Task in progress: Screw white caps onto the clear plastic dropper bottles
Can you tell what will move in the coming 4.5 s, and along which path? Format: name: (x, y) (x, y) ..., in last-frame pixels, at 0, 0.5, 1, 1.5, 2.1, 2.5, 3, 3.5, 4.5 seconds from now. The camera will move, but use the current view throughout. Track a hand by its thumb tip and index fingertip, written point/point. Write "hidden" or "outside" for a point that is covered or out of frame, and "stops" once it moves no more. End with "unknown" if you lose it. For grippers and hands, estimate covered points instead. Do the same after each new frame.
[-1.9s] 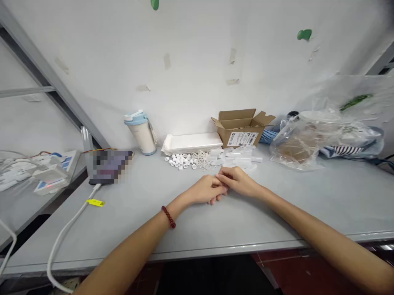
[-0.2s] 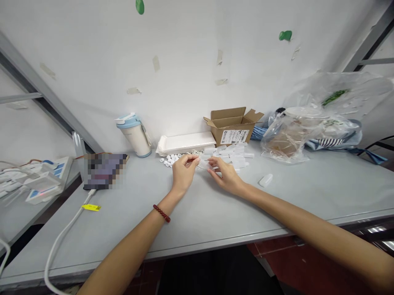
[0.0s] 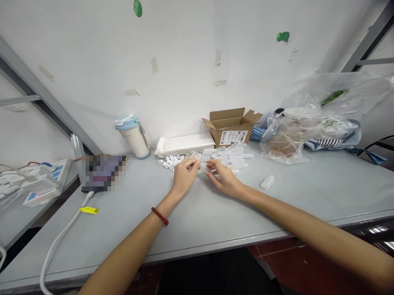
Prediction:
clear plastic dropper bottle: (205, 166) (206, 164) (208, 164) (208, 163) (209, 164) (209, 168) (175, 189) (165, 192) (161, 188)
clear plastic dropper bottle: (267, 182) (267, 182) (267, 182) (267, 182) (267, 182) (283, 184) (244, 151) (229, 148) hidden
left hand: (200, 162)/(203, 165) (206, 166)/(206, 162) (209, 173)/(210, 159) (211, 172)/(209, 156) (212, 172)/(211, 158) (211, 173)/(211, 161) (177, 197)/(177, 182) (168, 199)/(168, 184) (162, 194)/(165, 180)
right hand: (208, 173)/(206, 163) (209, 172)/(204, 160) (210, 167)/(209, 160) (210, 165)/(212, 160) (214, 160)/(215, 161) (272, 184)/(276, 186) (242, 153)/(239, 153) (229, 147)/(226, 148) (213, 157)/(212, 160)

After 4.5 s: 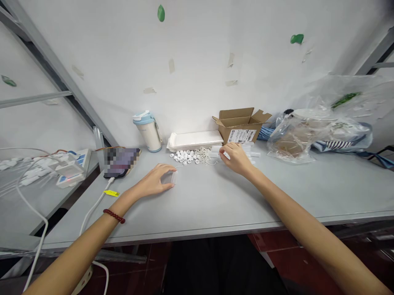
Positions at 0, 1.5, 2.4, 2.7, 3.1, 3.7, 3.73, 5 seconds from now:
clear plastic dropper bottle: hidden hidden (213, 155) (210, 157) (209, 157) (209, 158) (209, 158) (183, 178)
left hand: (174, 184)/(177, 172) (200, 160)/(206, 155) (204, 152)/(202, 152) (206, 153)/(205, 153) (210, 154)/(209, 156) (207, 159)/(211, 152) (209, 161)/(213, 153) (183, 185)/(185, 173)
right hand: (221, 153)/(220, 156) (222, 161)/(215, 160) (213, 156)/(217, 153) (209, 159)/(215, 157) (209, 161)/(208, 149) (211, 159)/(212, 153) (211, 159)/(213, 154) (195, 193)/(187, 175)

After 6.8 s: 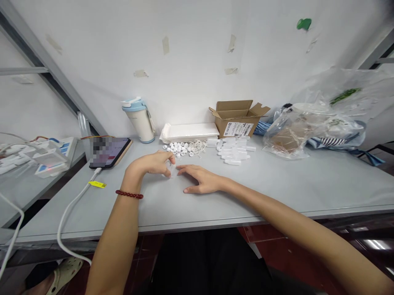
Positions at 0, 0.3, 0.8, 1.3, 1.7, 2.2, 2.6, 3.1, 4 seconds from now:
left hand: (170, 175)/(173, 165) (170, 173)/(174, 163) (189, 154)/(194, 153) (198, 159)/(207, 155) (199, 157)/(208, 152) (193, 150)/(202, 138) (200, 146)/(200, 142) (202, 147)/(201, 145) (203, 148)/(201, 147)
right hand: (184, 193)/(177, 175) (184, 193)/(176, 176) (198, 167)/(193, 165) (220, 147)/(215, 142) (217, 147)/(211, 144) (219, 148)/(210, 146) (214, 147)/(209, 143) (201, 155)/(204, 154) (201, 156)/(202, 157)

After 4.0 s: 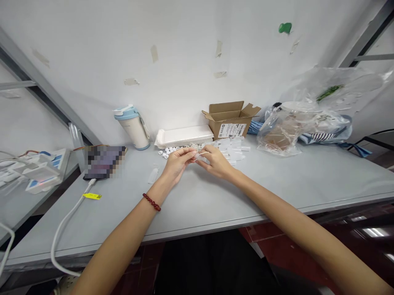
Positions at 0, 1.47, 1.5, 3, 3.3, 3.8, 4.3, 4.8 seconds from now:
clear plastic dropper bottle: (199, 154) (198, 154) (198, 154) (176, 176) (173, 175) (173, 174) (173, 175) (173, 177)
left hand: (197, 152)/(196, 151) (198, 151)/(199, 154) (198, 151)/(199, 154) (177, 184)/(176, 172) (174, 184)/(174, 171) (178, 184)/(178, 168) (188, 160)/(194, 156) (189, 162)/(197, 159)
right hand: (196, 160)/(197, 160) (195, 159)/(197, 152) (195, 159)/(197, 152) (187, 186)/(179, 176) (185, 190)/(176, 181) (184, 191)/(177, 184) (208, 154)/(204, 151) (207, 156)/(206, 156)

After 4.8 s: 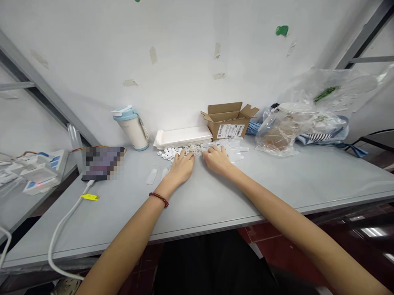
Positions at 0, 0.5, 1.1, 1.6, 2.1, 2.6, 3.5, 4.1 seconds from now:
clear plastic dropper bottle: hidden (209, 148) (205, 152) (195, 157) (193, 158) (195, 158) (197, 160) (187, 167)
left hand: (188, 163)/(196, 160) (186, 150)/(193, 147) (187, 147)/(187, 147) (192, 149)/(189, 155) (192, 150)/(188, 155) (196, 152)/(192, 156) (199, 164)/(202, 153) (187, 174)/(188, 162)
right hand: (206, 157)/(205, 157) (208, 151)/(208, 151) (204, 153)/(206, 153) (198, 158)/(201, 157) (196, 160)/(200, 160) (194, 163)/(192, 154) (195, 157)/(193, 155) (190, 171)/(189, 168)

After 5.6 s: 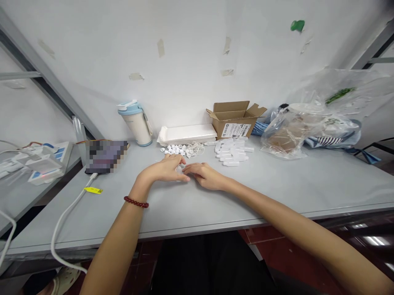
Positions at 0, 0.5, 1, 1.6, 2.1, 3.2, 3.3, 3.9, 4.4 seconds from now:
clear plastic dropper bottle: hidden hidden hidden (214, 149) (213, 149) (200, 149) (198, 150) (199, 153) (201, 153)
left hand: (189, 179)/(185, 166) (188, 159)/(196, 158) (184, 154)/(193, 149) (183, 152)/(193, 145) (189, 151)/(195, 144) (195, 152)/(197, 146) (195, 152)/(198, 147) (194, 154)/(201, 151) (199, 157)/(204, 155)
right hand: (198, 175)/(183, 177) (221, 152)/(210, 149) (224, 152)/(214, 148) (222, 154)/(212, 153) (223, 153)/(211, 149) (203, 152)/(197, 146) (203, 152)/(197, 148) (201, 156)/(196, 148) (203, 152)/(203, 150)

